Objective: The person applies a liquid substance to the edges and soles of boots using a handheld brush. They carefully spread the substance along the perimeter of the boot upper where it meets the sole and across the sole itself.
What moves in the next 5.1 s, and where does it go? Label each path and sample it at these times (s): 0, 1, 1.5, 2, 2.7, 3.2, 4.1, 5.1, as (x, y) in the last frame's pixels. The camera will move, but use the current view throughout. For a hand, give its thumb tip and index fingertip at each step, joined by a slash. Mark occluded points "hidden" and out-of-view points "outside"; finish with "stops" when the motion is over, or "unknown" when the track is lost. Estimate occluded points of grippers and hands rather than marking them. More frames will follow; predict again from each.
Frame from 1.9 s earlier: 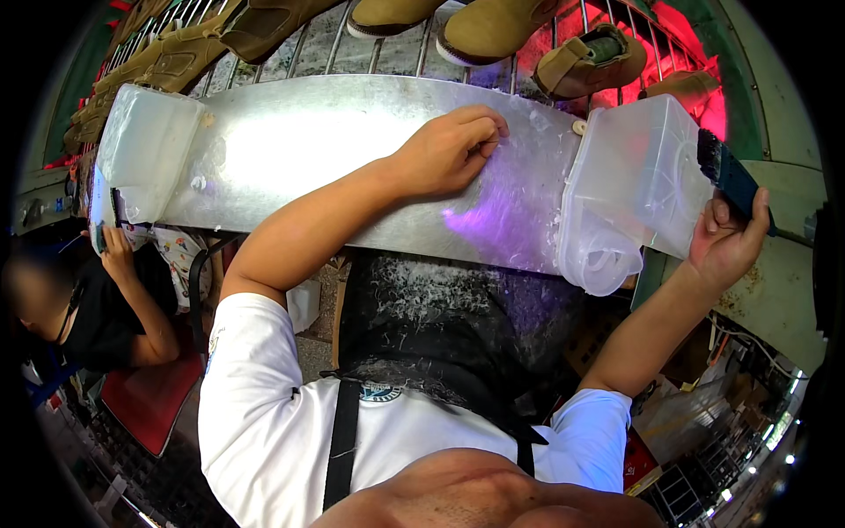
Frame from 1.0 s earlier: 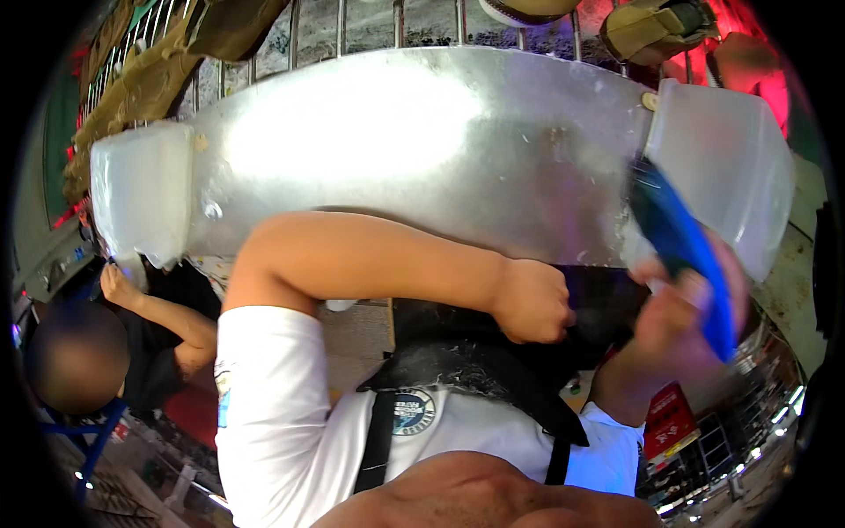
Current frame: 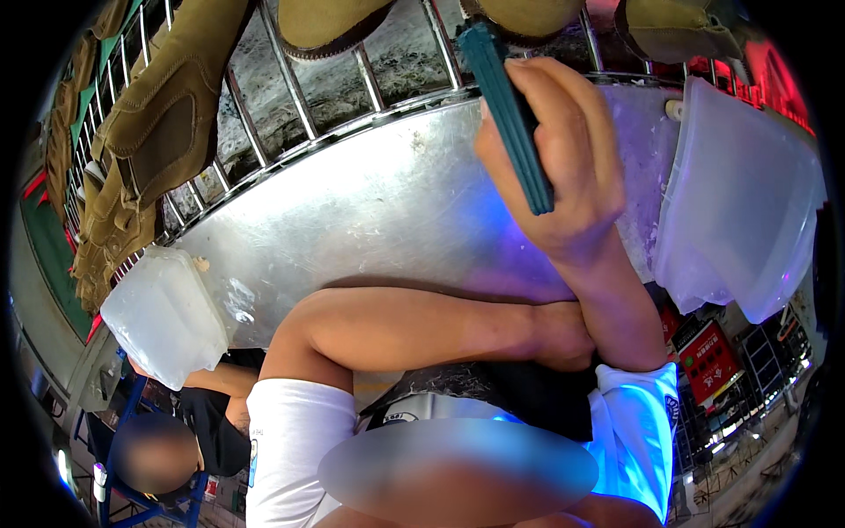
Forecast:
teal glue brush: (508, 116) (570, 126) (598, 127) (623, 122) (637, 319) (683, 410) (721, 336) (713, 290)
tan leather ankle boot: (119, 222) (119, 222) (119, 222) (119, 222) (119, 222) (138, 197) outside (447, 357)
left hand: (580, 357)/(600, 345) (571, 359)/(579, 351) (564, 361)/(562, 354) (560, 361)/(553, 355) (564, 346)/(567, 334) (99, 151)/(79, 133) unknown
right hand: (497, 101)/(525, 79) (545, 109)/(578, 90) (572, 105)/(600, 89) (594, 104)/(626, 95) (633, 356)/(643, 282) (677, 435)/(686, 389) (732, 353)/(740, 320) (706, 297)/(721, 275)

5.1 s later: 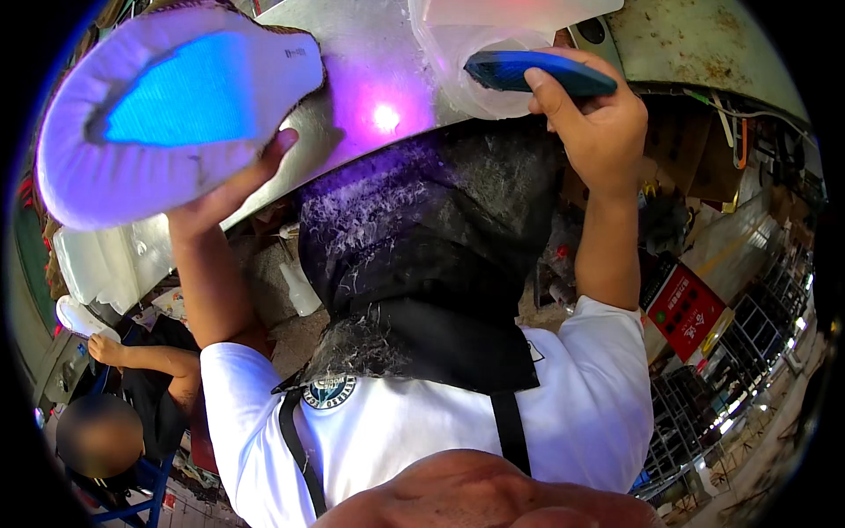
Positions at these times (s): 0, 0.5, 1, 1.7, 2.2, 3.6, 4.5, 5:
teal glue brush: (539, 73) (549, 92) (377, 127) (381, 114) (379, 147) (382, 173) (412, 283) (447, 311)
tan leather ankle boot: (178, 112) (211, 178) (293, 187) (299, 192) (299, 193) (305, 198) (328, 212) (359, 210)
left hand: (275, 128)/(206, 54) (265, 201)/(206, 88) (307, 203)/(242, 234) (320, 210)/(255, 255) (314, 239)/(263, 260) (298, 236)/(272, 258) (313, 224)/(293, 237) (318, 199)/(314, 194)
right hand: (532, 80)/(538, 52) (577, 86)/(563, 76) (428, 128)/(387, 122) (386, 133)/(375, 98) (370, 161)/(365, 122) (384, 191)/(397, 168) (415, 303)/(408, 257) (446, 335)/(449, 276)

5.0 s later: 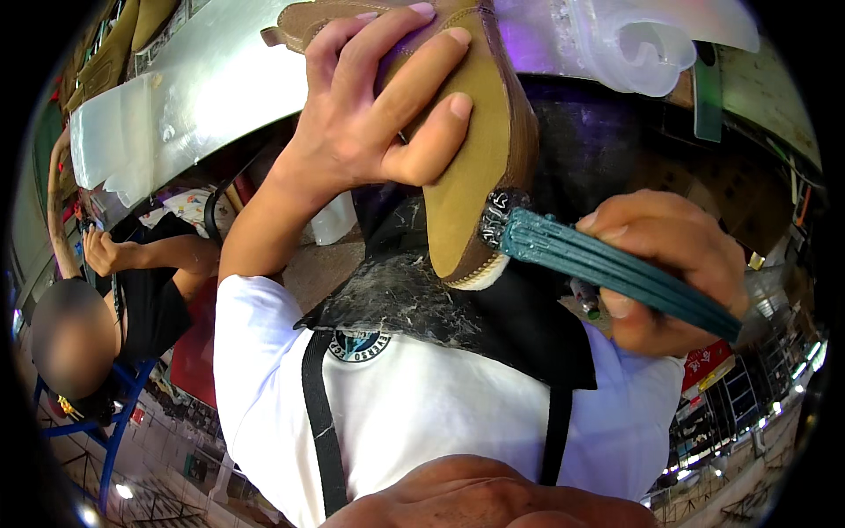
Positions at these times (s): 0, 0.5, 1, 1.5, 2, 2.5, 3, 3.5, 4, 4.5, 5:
teal glue brush: (610, 267) (710, 322) (794, 314) hidden hidden hidden hidden outside outside (718, 115) (679, 93)
tan leather ankle boot: (469, 132) (553, 112) (625, 30) outside outside outside outside outside outside outside outside
left hand: (442, 99)/(464, 84) (493, 68)/(539, 7) (531, 43)/outside unknown
right hand: (601, 294)/(622, 228) (686, 343)/(728, 276) unknown

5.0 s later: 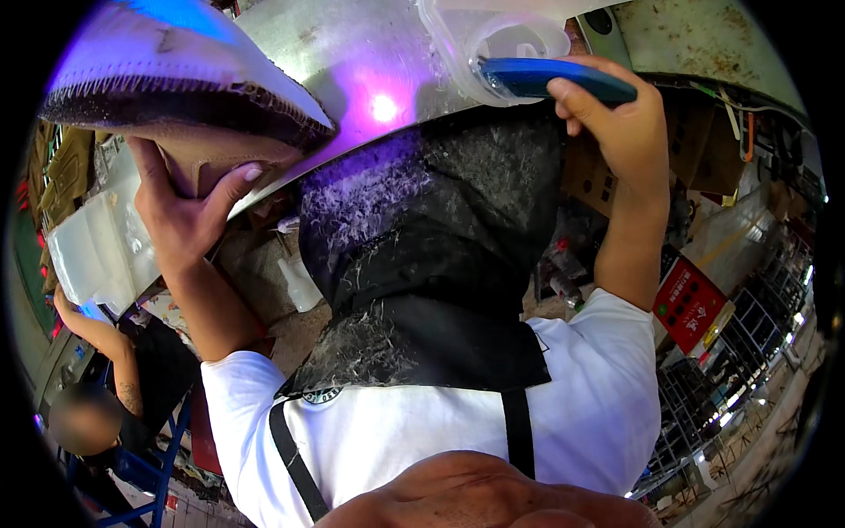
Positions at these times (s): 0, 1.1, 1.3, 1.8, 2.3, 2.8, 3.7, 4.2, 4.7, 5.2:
teal glue brush: (554, 79) (549, 72) (490, 263) (542, 207) (545, 295) (565, 323) (646, 285) (674, 233) (638, 250) (606, 262)
tan leather ankle boot: (191, 92) (323, 181) (316, 182) (331, 192) (347, 188) (339, 202) (272, 173) (264, 206) (296, 234) (301, 236)
left hand: (245, 163)/(139, 108) (263, 235)/(243, 64) (252, 232)/(233, 69) (283, 240)/(246, 77) (315, 197)/(262, 57) (271, 179)/(271, 49) (150, 157)/(209, 115) (218, 271)/(302, 263) (308, 297)/(370, 307) (329, 296)/(391, 298)
right hand: (555, 83)/(553, 65) (556, 110)/(549, 14) (495, 278)/(495, 221) (532, 239)/(545, 155) (536, 310)/(544, 257) (567, 310)/(552, 286) (653, 330)/(653, 291) (681, 235)/(656, 181) (647, 274)/(612, 258) (629, 292)/(597, 277)

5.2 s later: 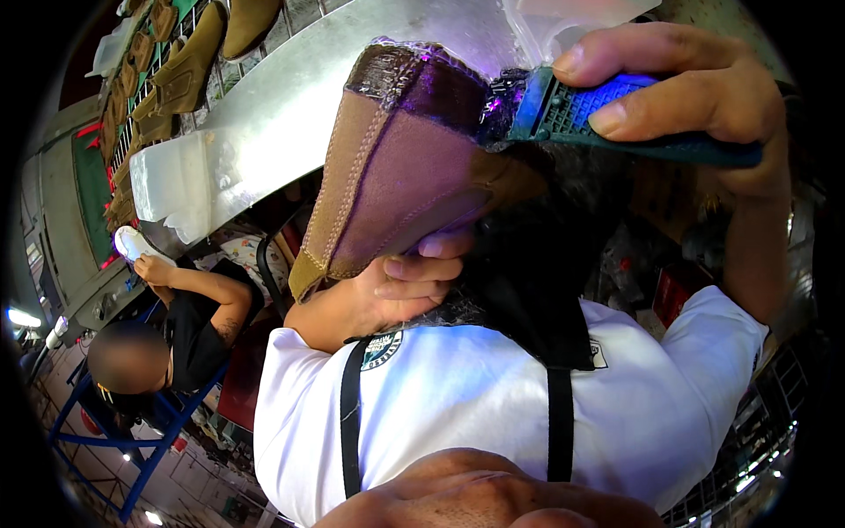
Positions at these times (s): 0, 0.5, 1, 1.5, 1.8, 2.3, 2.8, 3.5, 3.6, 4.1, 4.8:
teal glue brush: (621, 119) (630, 137) (541, 92) (616, 30) (644, 82) (672, 114) (684, 134) (634, 83) (628, 83) (633, 71) (640, 69)
tan leather ankle boot: (403, 165) (404, 167) (397, 163) (344, 133) (244, 117) outside outside hidden hidden hidden hidden
left hand: (424, 196)/(476, 205) (421, 195)/(477, 211) (426, 83)/(415, 49) (343, 56)/(347, 22) (256, 37)/(260, 8) outside outside (376, 41)/(361, 14) (395, 72)/(368, 40) (528, 166)/(539, 142) (482, 101)/(479, 101)
right hand: (643, 144)/(617, 128) (650, 170)/(626, 152) (526, 138)/(520, 69) (664, 59)/(639, 15) (672, 104)/(644, 68) (696, 141)/(671, 105) (709, 152)/(683, 129) (644, 106)/(652, 64) (623, 97)/(637, 58) (625, 78)/(641, 44) (633, 80)/(640, 44)

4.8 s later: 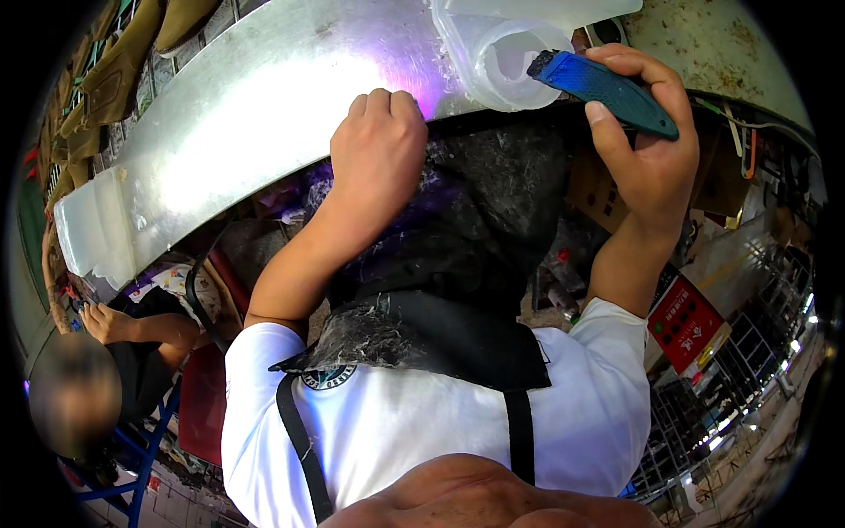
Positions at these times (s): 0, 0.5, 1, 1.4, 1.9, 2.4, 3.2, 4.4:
teal glue brush: (605, 92) (585, 78) (553, 52) stops
left hand: (402, 122)/(397, 124) (409, 121)/(395, 119) (347, 98)/(351, 99) (346, 98)/(343, 96) (349, 100)/(348, 97) (351, 103)/(350, 100) (337, 108)/(343, 106) (376, 116)/(376, 108)
right hand: (594, 107)/(611, 64) (578, 95)/(597, 38) (546, 145)/(571, 115) (431, 125)/(420, 112) (437, 130)/(428, 109) (462, 152)/(456, 142) (470, 454)/(461, 461) (542, 332)/(546, 334)

